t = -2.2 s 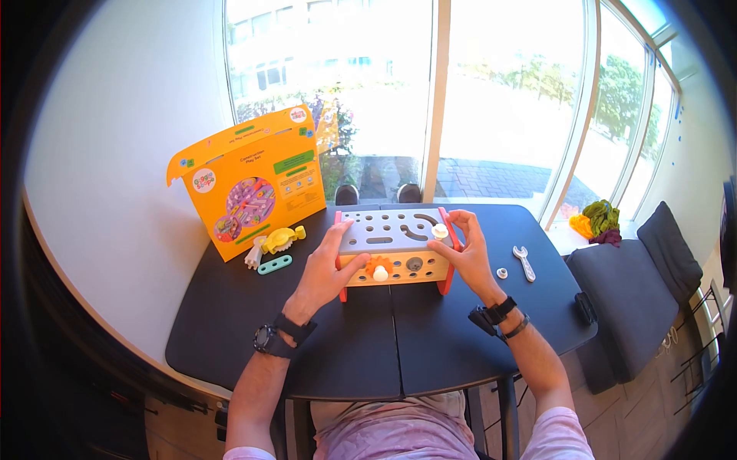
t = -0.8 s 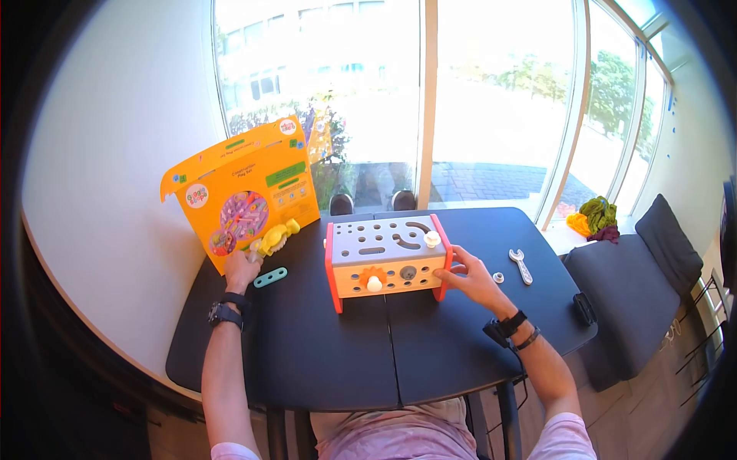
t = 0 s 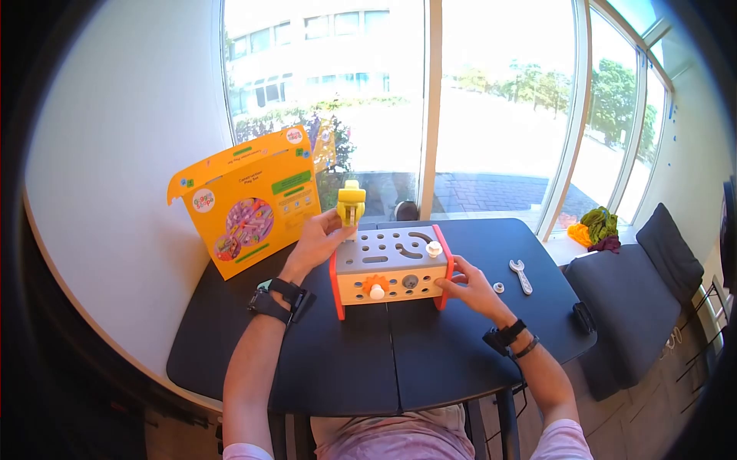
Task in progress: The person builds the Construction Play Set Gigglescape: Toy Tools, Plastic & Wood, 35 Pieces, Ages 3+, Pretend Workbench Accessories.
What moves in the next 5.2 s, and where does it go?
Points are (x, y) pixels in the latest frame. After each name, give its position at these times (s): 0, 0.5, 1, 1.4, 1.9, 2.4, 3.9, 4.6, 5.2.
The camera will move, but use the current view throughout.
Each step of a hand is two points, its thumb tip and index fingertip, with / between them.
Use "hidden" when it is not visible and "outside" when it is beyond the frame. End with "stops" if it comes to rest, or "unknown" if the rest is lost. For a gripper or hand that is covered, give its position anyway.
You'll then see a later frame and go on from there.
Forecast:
toy workbench with red sides: (389, 266) (389, 267) (389, 267) (389, 267) (390, 266) (391, 265) (389, 250) stops
yellow toy circular saw: (351, 204) (341, 210) (342, 219) (344, 222) (346, 220) (359, 205) stops
teal three-hole strip: (265, 285) (265, 285) (265, 285) (269, 285) (273, 285) (276, 285) (369, 252) (367, 244) (369, 244)
left hand: (354, 228)/(354, 215) (350, 227)/(352, 220) (350, 234)/(351, 224) (353, 236)/(353, 227) (343, 238)/(344, 231) (272, 295)/(267, 285) (357, 261)/(357, 246) (356, 250)/(356, 235) (353, 251)/(353, 236)
right hand: (438, 281)/(441, 260) (438, 281)/(441, 261) (438, 281)/(440, 262) (438, 282)/(440, 262) (438, 281)/(441, 260) (440, 278)/(444, 256) (437, 217)/(434, 218) (399, 235)/(399, 226) (394, 249)/(390, 240)

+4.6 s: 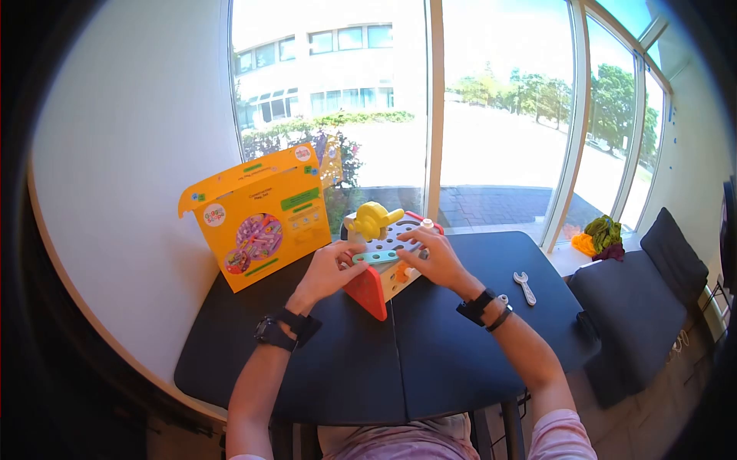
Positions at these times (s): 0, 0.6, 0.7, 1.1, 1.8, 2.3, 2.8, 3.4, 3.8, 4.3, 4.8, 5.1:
left hand: (364, 264)/(364, 250) (361, 265)/(361, 251) (360, 263)/(361, 250) (351, 287)/(345, 272) (376, 305)/(361, 278) (380, 305)/(365, 277) stops
right hand: (405, 249)/(406, 241) (401, 263)/(397, 255) (402, 262)/(398, 251) (450, 232)/(452, 219) (442, 243)/(441, 227) (440, 238)/(438, 224) (437, 236)/(434, 221) (437, 236)/(433, 220) (435, 238)/(431, 221) (442, 243)/(437, 225) (487, 314)/(497, 294) (431, 317)/(434, 294)

